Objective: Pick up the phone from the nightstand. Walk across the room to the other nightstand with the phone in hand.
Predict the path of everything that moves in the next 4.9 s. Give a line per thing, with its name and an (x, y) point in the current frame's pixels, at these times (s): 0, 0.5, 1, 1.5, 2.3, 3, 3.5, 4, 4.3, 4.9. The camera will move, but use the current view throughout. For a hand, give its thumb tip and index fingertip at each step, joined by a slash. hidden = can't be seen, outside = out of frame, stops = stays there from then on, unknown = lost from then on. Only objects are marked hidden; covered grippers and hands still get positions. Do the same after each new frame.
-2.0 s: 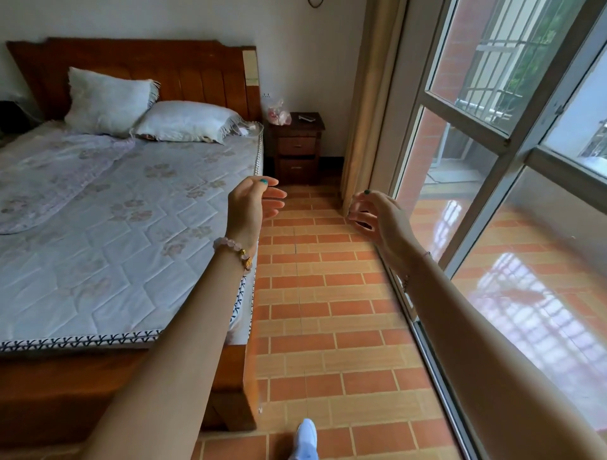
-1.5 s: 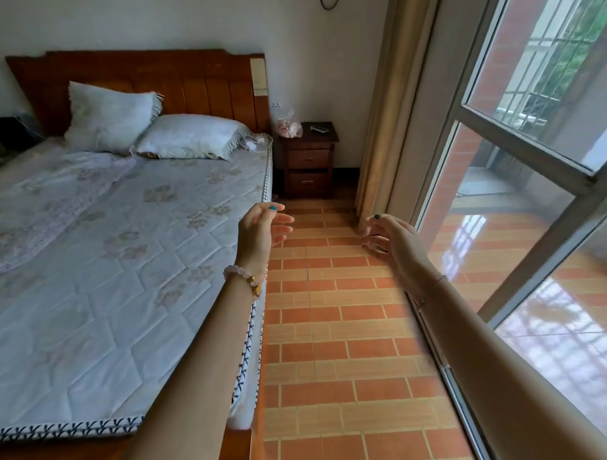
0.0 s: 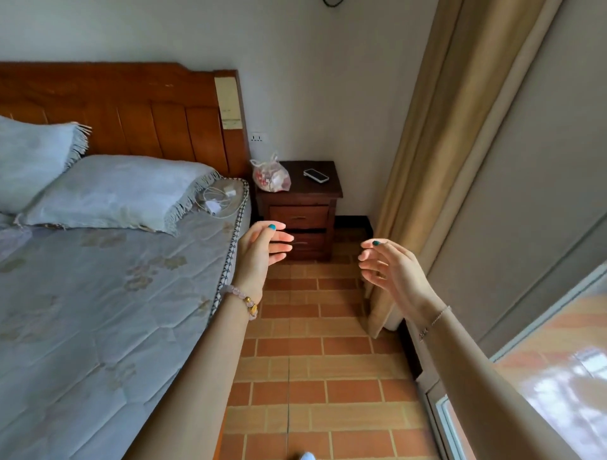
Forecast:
smartphone in a light case: (316, 175) (316, 175) (316, 175) (316, 175) (316, 175) (316, 175) (316, 174) (303, 151) (286, 138) (239, 140)
left hand: (272, 227)/(287, 226) (281, 151)/(291, 150) (292, 125)/(297, 124) (296, 127)/(301, 126) (300, 161)/(304, 165) (312, 172)/(314, 173) (316, 173)/(312, 175) (303, 149)/(300, 153) (285, 137)/(282, 139) (239, 142)/(237, 140)
right hand: (374, 243)/(359, 246) (351, 163)/(341, 163) (337, 128)/(331, 128) (331, 127)/(326, 127) (326, 147)/(322, 148) (330, 158)/(326, 158) (333, 158)/(330, 158) (325, 140)/(321, 141) (306, 131)/(302, 132) (254, 131)/(252, 132)

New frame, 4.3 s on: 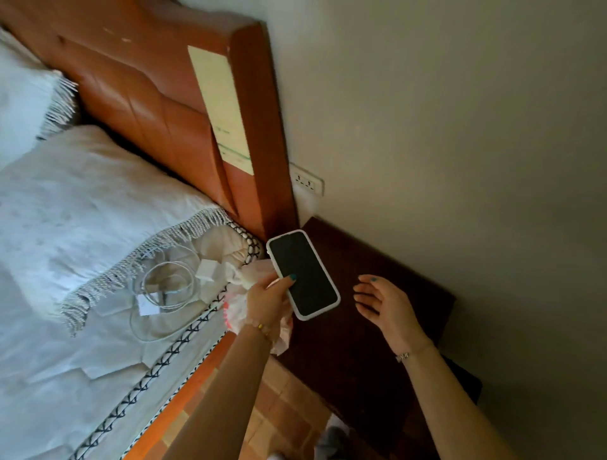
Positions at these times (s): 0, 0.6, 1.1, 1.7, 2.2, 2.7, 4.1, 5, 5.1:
smartphone in a light case: (303, 274) (14, 370) outside hidden hidden hidden hidden hidden hidden
left hand: (293, 281)/(292, 272) outside outside unknown
right hand: (371, 279)/(357, 277) (110, 323)/(92, 334) outside unknown

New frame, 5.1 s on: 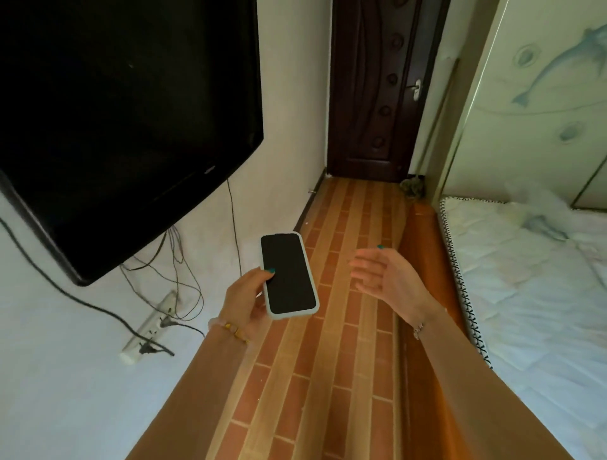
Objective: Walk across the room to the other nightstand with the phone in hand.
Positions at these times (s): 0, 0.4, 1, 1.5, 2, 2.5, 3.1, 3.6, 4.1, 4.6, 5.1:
smartphone in a light case: (288, 275) (323, 210) (337, 150) (347, 130) (358, 113) (390, 104) (441, 109) (493, 104) (549, 107) outside outside
left hand: (271, 271)/(276, 267) (311, 204)/(313, 206) (331, 146)/(332, 148) (341, 127)/(342, 130) (354, 111)/(356, 112) (386, 102)/(389, 103) (438, 106)/(441, 108) (491, 100)/(493, 103) (547, 104)/(550, 107) (604, 104)/outside outside
right hand: (377, 250)/(354, 254) (388, 200)/(372, 203) (382, 141)/(372, 143) (383, 124)/(375, 127) (393, 109)/(385, 111) (415, 103)/(411, 105) (465, 108)/(459, 109) (521, 100)/(513, 103) (579, 103)/(570, 105) outside outside

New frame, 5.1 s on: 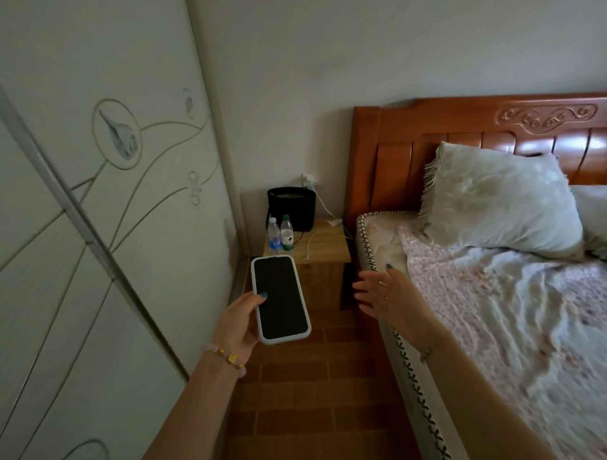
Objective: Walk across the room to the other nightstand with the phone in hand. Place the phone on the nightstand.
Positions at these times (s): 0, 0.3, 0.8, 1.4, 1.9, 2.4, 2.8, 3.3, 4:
smartphone in a light case: (281, 299) (283, 255) (288, 211) (308, 197) (325, 213) (326, 231) (325, 234) (326, 235) (327, 244)
left hand: (267, 297)/(270, 295) (274, 255)/(275, 253) (280, 206)/(280, 210) (302, 196)/(303, 195) (320, 211)/(320, 213) (322, 231)/(322, 231) (321, 234)/(322, 234) (321, 233)/(323, 232) (309, 236)/(311, 233)
right hand: (384, 267)/(358, 277) (361, 233)/(342, 241) (344, 202)/(330, 208) (347, 195)/(336, 200) (351, 199)/(342, 202) (342, 222)/(336, 226) (329, 231)/(326, 233) (330, 236)/(328, 237) (330, 242)/(333, 244)

